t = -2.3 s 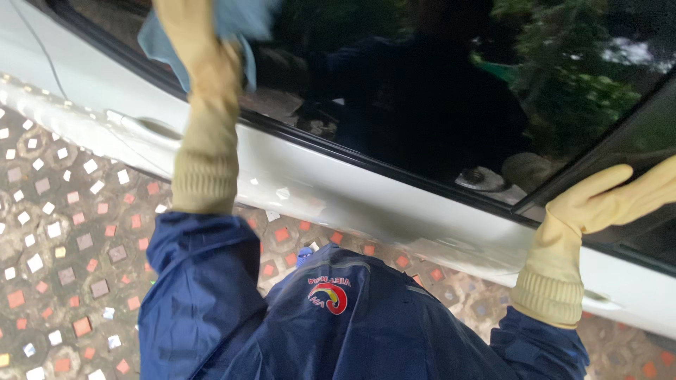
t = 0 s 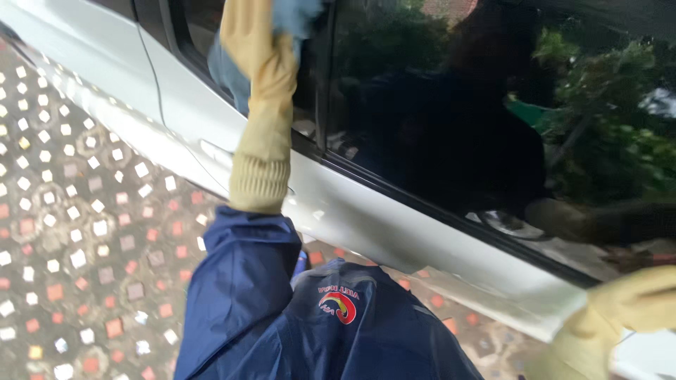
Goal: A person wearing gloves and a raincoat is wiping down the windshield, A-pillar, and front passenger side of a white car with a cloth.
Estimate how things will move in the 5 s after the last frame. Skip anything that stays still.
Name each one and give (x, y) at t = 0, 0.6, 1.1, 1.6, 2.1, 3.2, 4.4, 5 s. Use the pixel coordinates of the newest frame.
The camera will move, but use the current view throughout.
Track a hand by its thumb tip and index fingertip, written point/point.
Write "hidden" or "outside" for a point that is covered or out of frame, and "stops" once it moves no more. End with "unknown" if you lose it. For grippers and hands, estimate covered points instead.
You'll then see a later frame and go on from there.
blue cleaning cloth: (264, 42) (246, 5) outside (74, 38) (179, 98) (198, 118) (267, 171) (109, 76)
left hand: (270, 43)/outside (266, 27)/outside outside (72, 24)/(49, 18) (188, 119)/(210, 102) (213, 120)/(180, 105) (277, 195)/(290, 159) (116, 69)/(100, 62)
right hand: outside/(664, 299) (465, 181)/(502, 175) (470, 186)/(501, 180) (478, 192)/(508, 187) (478, 192)/(503, 185) (449, 185)/(487, 178) (453, 192)/(478, 177) (377, 187)/(400, 176)

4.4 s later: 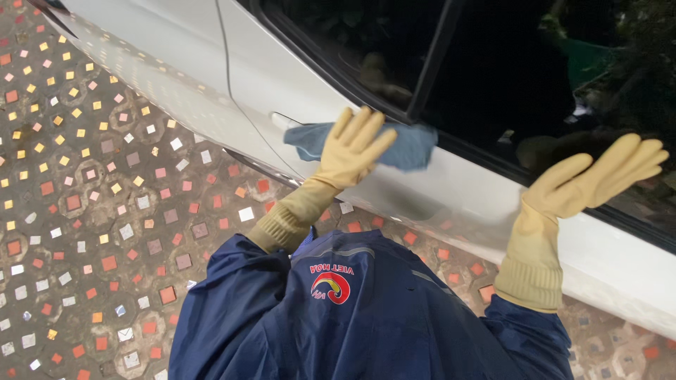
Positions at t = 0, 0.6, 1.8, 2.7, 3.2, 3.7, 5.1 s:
blue cleaning cloth: (364, 144) (180, 42) (257, 77) (192, 41) outside outside outside
left hand: (379, 170)/(386, 128) (189, 33)/(168, 26) (274, 102)/(269, 78) (206, 66)/(206, 29) outside outside (157, 24)/(188, 2)
right hand: (593, 162)/(637, 144) (489, 157)/(524, 144) (493, 158)/(528, 145) (290, 91)/(313, 63) (287, 85)/(321, 72) (284, 76)/(304, 68) (296, 88)/(312, 67)

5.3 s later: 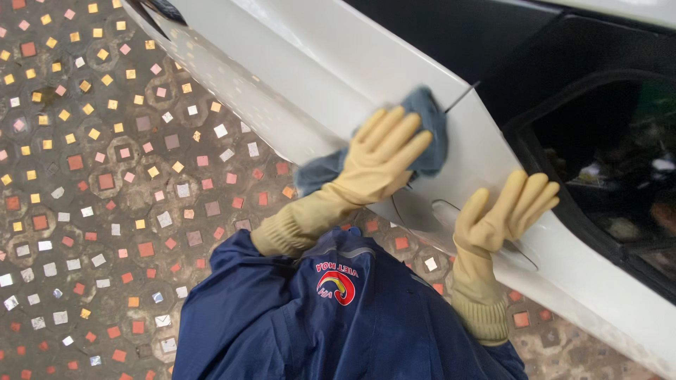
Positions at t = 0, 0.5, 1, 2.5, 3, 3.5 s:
blue cleaning cloth: (386, 142) (260, 46) (291, 33) outside outside outside
left hand: (403, 172)/(426, 140) (251, 51)/(238, 10) (286, 56)/(289, 22) outside outside outside
right hand: (484, 194)/(523, 178) (494, 195)/(520, 185) (491, 187)/(520, 183) (492, 188)/(526, 180) (258, 29)/outside outside

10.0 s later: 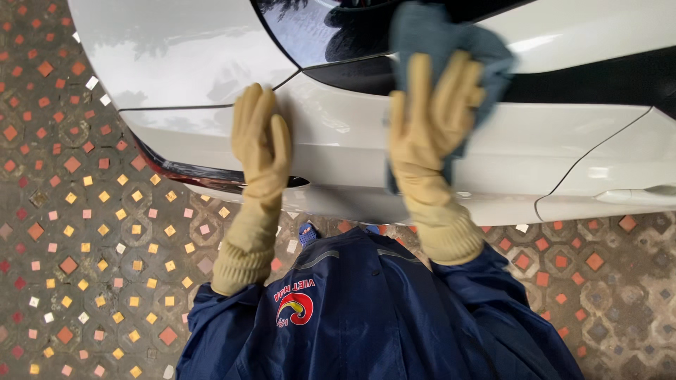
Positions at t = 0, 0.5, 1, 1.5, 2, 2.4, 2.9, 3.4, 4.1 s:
blue cleaning cloth: (446, 76) (328, 87) (212, 100) (269, 102) (125, 82) (276, 71) (123, 35) (219, 11) (158, 46)
left hand: (273, 120)/(272, 99) (377, 99)/(335, 57) (246, 83)/(233, 66) (315, 116)/(304, 70) (124, 70)/(117, 43) (319, 95)/(321, 59) (131, 10)/outside (262, 9)/outside (197, 50)/(185, 26)
right hand: (400, 98)/(425, 64) (435, 117)/(462, 81) (473, 125)/(510, 98) (468, 124)/(503, 102) (456, 128)/(491, 106) (452, 128)/(489, 105) (458, 130)/(491, 106) (440, 133)/(467, 110) (444, 135)/(460, 121)

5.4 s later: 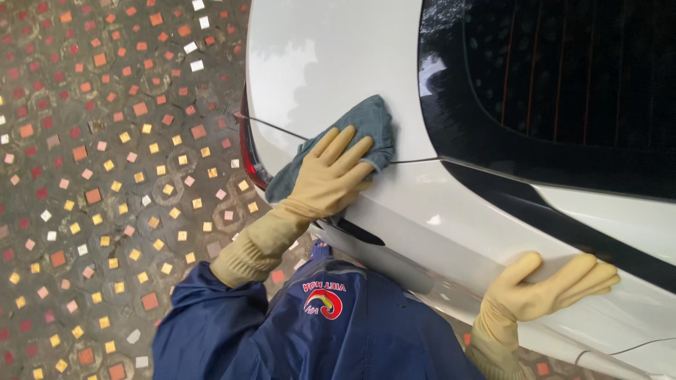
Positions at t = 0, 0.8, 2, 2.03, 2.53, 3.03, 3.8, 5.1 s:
blue cleaning cloth: (340, 148) (269, 151) (434, 160) (431, 162) (307, 170) (282, 188) (245, 162) (255, 120)
left hand: (369, 179)/(365, 163) (288, 180)/(281, 153) (470, 195)/(480, 188) (465, 196)/(478, 192) (335, 184)/(324, 161) (307, 208)/(287, 195) (253, 140)/(251, 121) (277, 133)/(270, 111)
right hand: (544, 273)/(594, 263) (546, 256)/(593, 257) (531, 255)/(576, 257) (532, 256)/(575, 257) (534, 255)/(577, 256) (533, 251)/(578, 253) (539, 258)/(581, 259) (540, 257)/(573, 257)

